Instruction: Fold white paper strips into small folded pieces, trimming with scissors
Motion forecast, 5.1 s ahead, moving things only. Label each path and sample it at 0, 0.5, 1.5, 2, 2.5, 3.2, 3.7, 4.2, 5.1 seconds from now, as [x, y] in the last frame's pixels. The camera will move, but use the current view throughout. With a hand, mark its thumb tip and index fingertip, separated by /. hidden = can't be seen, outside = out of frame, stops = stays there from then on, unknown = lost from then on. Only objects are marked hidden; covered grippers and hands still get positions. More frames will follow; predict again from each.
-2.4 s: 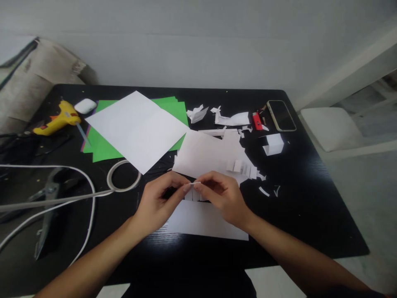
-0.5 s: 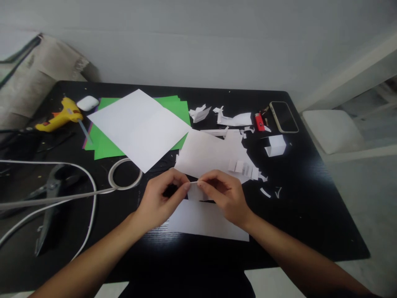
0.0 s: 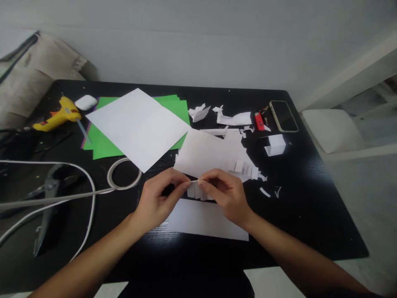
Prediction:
small folded white paper strip: [194, 188] [194, 186] [191, 176] [192, 175] [194, 178] [195, 185] stops
right hand: [199, 183]/[199, 185] [199, 183]/[199, 185] [197, 187]/[196, 181] [197, 187]/[203, 175] [195, 186]/[196, 182] [197, 186]/[197, 184] [203, 184]/[196, 185] [195, 189]/[194, 181] [194, 187]/[195, 183]

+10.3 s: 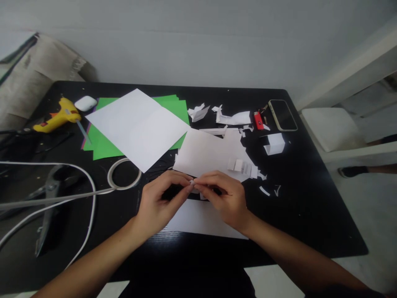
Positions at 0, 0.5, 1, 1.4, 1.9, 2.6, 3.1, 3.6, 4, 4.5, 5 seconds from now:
small folded white paper strip: [193, 185] [193, 185] [193, 184] [193, 185] [193, 187] [193, 188] [193, 189] [192, 191] [192, 189] [192, 187] [192, 174]
left hand: [190, 188]/[192, 187] [189, 188]/[192, 187] [188, 186]/[190, 185] [188, 187]/[189, 188] [189, 186]/[192, 183] [189, 186]/[191, 185] [188, 186]/[191, 186] [186, 186]/[188, 188] [186, 185]/[188, 186] [184, 183]/[187, 184] [183, 182]/[188, 180]
right hand: [197, 186]/[193, 184] [197, 187]/[193, 184] [196, 188]/[192, 184] [197, 187]/[192, 184] [196, 187]/[192, 185] [196, 186]/[195, 186] [195, 187]/[194, 189] [192, 189]/[191, 188] [194, 186]/[195, 191] [195, 187]/[193, 186] [195, 185]/[194, 173]

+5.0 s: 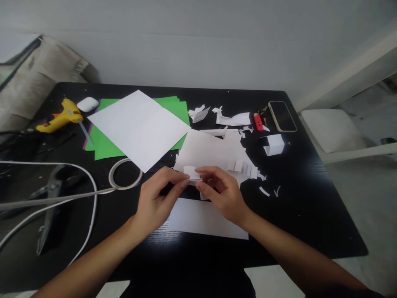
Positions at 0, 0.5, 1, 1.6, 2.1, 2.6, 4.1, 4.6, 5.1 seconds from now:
small folded white paper strip: [192, 174] [194, 171] [193, 172] [194, 174] [195, 180] [195, 176] [193, 184] stops
left hand: [184, 181]/[189, 180] [184, 182]/[189, 179] [185, 183]/[188, 182] [186, 184]/[178, 172] [193, 190]/[191, 186] [187, 186]/[188, 184] [190, 188]/[189, 180] [189, 185]/[192, 182] [189, 184]/[192, 184]
right hand: [195, 185]/[195, 173] [195, 185]/[195, 180] [195, 186]/[200, 177] [195, 185]/[199, 176] [195, 186]/[202, 184] [196, 185]/[196, 183] stops

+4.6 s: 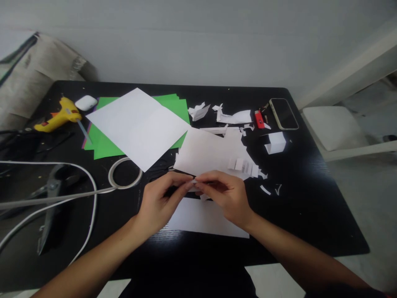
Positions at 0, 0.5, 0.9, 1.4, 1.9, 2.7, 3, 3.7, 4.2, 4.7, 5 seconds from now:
left hand: [190, 184]/[192, 181] [190, 183]/[193, 183] [190, 183]/[191, 181] [190, 184]/[193, 184] [191, 184]/[194, 185] [188, 183]/[193, 184] [189, 182]/[192, 182] [187, 179]/[188, 179] [186, 180]/[188, 180] [191, 184]/[193, 175] [171, 171]/[175, 165]
right hand: [196, 186]/[196, 181] [195, 186]/[195, 182] [194, 185]/[195, 182] [194, 185]/[196, 184] [194, 186]/[195, 185] [196, 183]/[198, 185] [197, 183]/[198, 185] [197, 182]/[197, 182] [197, 182]/[199, 183] [195, 195]/[200, 188] [198, 184]/[195, 169]

